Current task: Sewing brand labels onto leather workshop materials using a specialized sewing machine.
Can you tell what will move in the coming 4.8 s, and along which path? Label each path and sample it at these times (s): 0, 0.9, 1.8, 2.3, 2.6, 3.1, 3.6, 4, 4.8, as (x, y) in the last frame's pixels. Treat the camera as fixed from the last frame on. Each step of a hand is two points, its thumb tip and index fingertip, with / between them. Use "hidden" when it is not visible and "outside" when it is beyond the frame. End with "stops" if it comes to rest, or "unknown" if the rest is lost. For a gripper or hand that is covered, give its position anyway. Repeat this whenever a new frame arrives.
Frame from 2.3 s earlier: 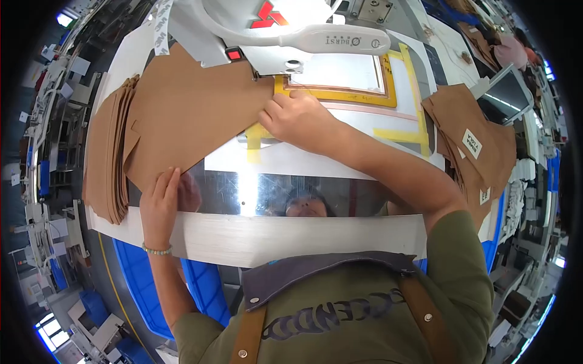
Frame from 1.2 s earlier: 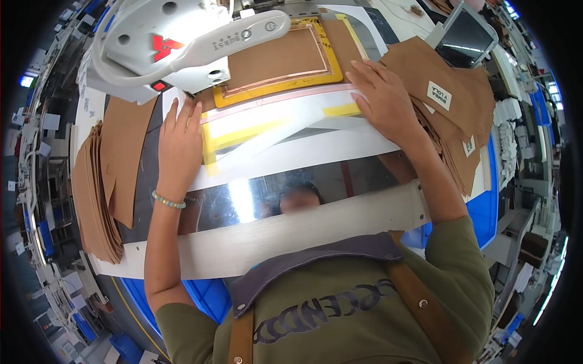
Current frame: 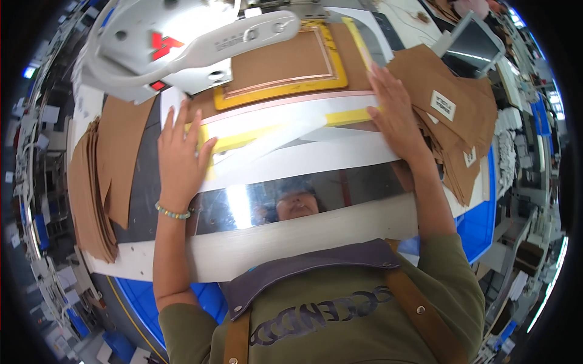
large brown fabric panel: (276, 66) (277, 70) (281, 70) (280, 65) (276, 70) (297, 51) stops
brown pocket piece with label: (435, 93) (435, 93) (435, 93) (430, 92) (370, 36) (273, 63) (264, 70) (266, 68) (271, 66)
left hand: (212, 139)/(199, 114) (205, 140)/(200, 114) (210, 137)/(209, 115) (223, 109)/(232, 94) (186, 122)/(190, 107) (191, 98)/(192, 89) (204, 84)/(213, 67) (196, 82)/(206, 67) (212, 65)/(218, 47)
right hand: (367, 107)/(369, 75) (354, 115)/(362, 81) (379, 104)/(381, 77) (441, 98)/(442, 93) (380, 39)/(371, 26) (265, 62)/(258, 62) (261, 70)/(252, 67) (253, 87)/(233, 87) (255, 88)/(234, 90)

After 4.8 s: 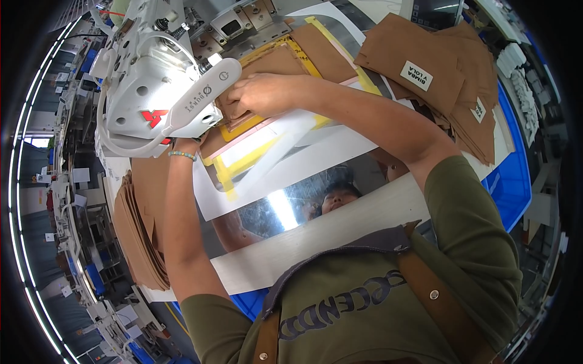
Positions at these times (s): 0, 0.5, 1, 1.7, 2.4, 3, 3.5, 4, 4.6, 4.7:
large brown fabric panel: (275, 66) (275, 66) (276, 123) (288, 121) (283, 124) (279, 125) (264, 135) (240, 146) (216, 161) (214, 164)
brown pocket piece with label: (262, 86) (263, 93) (273, 115) (281, 120) (278, 123) (274, 125) (258, 133) (235, 147) (212, 164) (210, 166)
left hand: (212, 103)/(211, 85) (205, 124)/(205, 110) (207, 147)/(211, 139) (253, 154)/(260, 131) (262, 153)/(263, 128) (266, 147)/(262, 125) (257, 145)/(248, 126) (262, 147)/(257, 130) (246, 147)/(243, 130) (244, 147)/(241, 130)
right hand: (254, 112)/(238, 118) (245, 111)/(234, 113) (248, 116)/(238, 119) (335, 99)/(314, 90) (327, 100)/(317, 94) (324, 102)/(309, 90) (307, 107)/(294, 99) (284, 121)/(273, 113) (286, 128)/(269, 119) (292, 127)/(276, 118)

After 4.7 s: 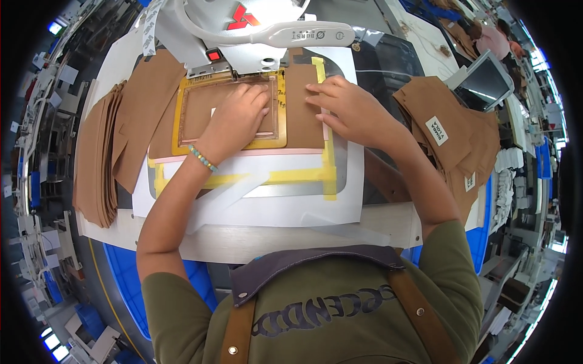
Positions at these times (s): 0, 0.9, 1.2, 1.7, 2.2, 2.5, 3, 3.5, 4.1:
large brown fabric panel: (231, 111) (229, 108) (232, 101) (233, 92) (232, 72) (234, 73) (227, 77) (248, 82) (307, 73)
brown pocket piece with label: (229, 110) (228, 106) (228, 101) (228, 92) (225, 71) (227, 71) (224, 73) (224, 73) (309, 67)
large brown fabric panel: (144, 111) (144, 111) (144, 111) (144, 111) (144, 111) (144, 111) (128, 99) (125, 124) (125, 124)
translucent white strip: (337, 230) (337, 230) (337, 230) (337, 230) (321, 235) (351, 218) (316, 127) (341, 130) (342, 129)
left hand: (263, 112)/(269, 95) (244, 158)/(260, 127) (246, 153)/(261, 124) (249, 128)/(261, 105) (251, 104)/(257, 84) (209, 89)/(214, 73) (132, 105)/(125, 99) (175, 76)/(172, 71) (214, 67)/(212, 65)
right hand: (322, 117)/(311, 101) (286, 136)/(261, 126) (286, 135)/(265, 123) (338, 235)/(327, 218) (337, 234)/(328, 227) (348, 214)/(334, 208) (340, 129)/(324, 128) (352, 127)/(341, 117) (345, 129)/(340, 126)

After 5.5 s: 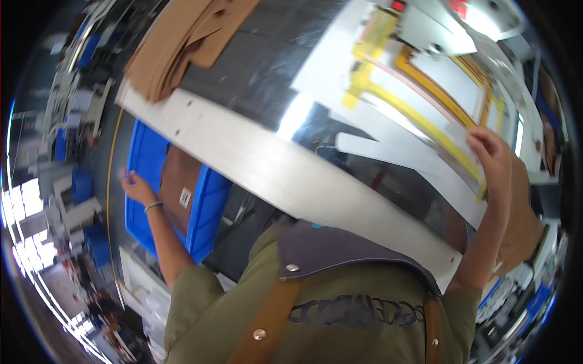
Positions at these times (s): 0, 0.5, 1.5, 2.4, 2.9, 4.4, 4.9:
large brown fabric panel: (219, 32) (219, 32) (219, 32) (219, 32) (219, 32) (296, 31) (291, 35)
translucent white strip: (455, 135) (424, 72) (442, 88) (437, 86) (442, 75) hidden hidden
left hand: (131, 171)/(124, 168) (362, 90)/(374, 67) (379, 86)/(381, 63) (383, 86)/(383, 63) (390, 85)/(388, 63) (254, 60)/(264, 48) (251, 15)/outside
right hand: (469, 136)/(467, 132) (434, 80)/(432, 78) (466, 111)/(464, 110) (471, 108)/(467, 110) (429, 70)/(417, 65) (378, 83)/(368, 64) (374, 79)/(369, 67)

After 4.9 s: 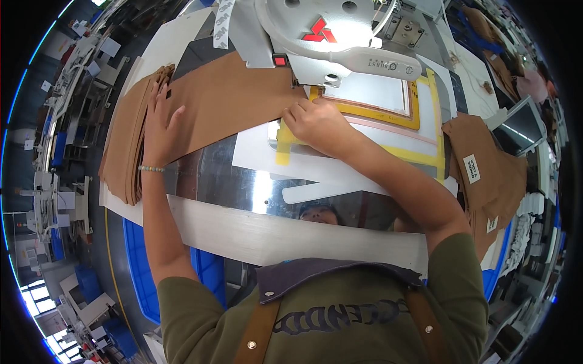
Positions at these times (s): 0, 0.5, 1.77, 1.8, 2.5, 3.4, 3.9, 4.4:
large brown fabric panel: (226, 102) (232, 102) (379, 92) (379, 91) (363, 90) (371, 92) (379, 94) (385, 84)
brown pocket piece with label: (473, 157) (473, 157) (473, 157) (473, 157) (473, 157) (473, 157) (470, 156) (371, 83)
left hand: (181, 105)/(167, 86) (173, 158)/(177, 143) (282, 122)/(289, 97) (280, 121)/(287, 97) (284, 130)/(287, 102) (272, 124)/(280, 101) (277, 126)/(285, 102) (289, 87)/(287, 80)
right hand: (301, 123)/(293, 114) (302, 125)/(302, 123) (421, 159)/(430, 134) (420, 159)/(429, 134) (425, 157)/(430, 133) (418, 154)/(426, 134) (474, 162)/(478, 161) (368, 76)/(364, 74)

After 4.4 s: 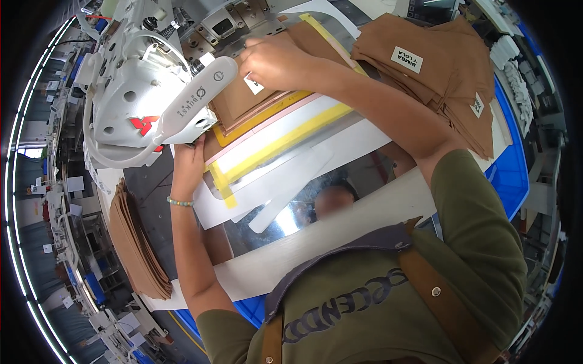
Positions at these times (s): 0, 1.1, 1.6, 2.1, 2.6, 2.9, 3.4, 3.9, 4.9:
large brown fabric panel: (264, 86) (264, 86) (264, 86) (264, 86) (271, 108) (274, 121) (282, 123) (280, 125) (272, 127)
brown pocket piece with label: (258, 77) (256, 85) (255, 84) (259, 85) (265, 105) (270, 120) (277, 121) (277, 123) (273, 124)
left hand: (203, 137)/(200, 130) (208, 117)/(211, 105) (207, 122)/(203, 110) (203, 123)/(200, 112) (184, 145)/(182, 139) (193, 158)/(195, 151) (233, 164)/(235, 149) (252, 162)/(253, 136) (258, 152)/(252, 129)
right hand: (249, 76)/(245, 76) (243, 117)/(230, 125) (241, 116)/(231, 122) (239, 114)/(231, 119) (243, 114)/(229, 119) (247, 126)/(236, 131) (325, 100)/(309, 89) (324, 98)/(307, 88) (319, 95)/(303, 88)

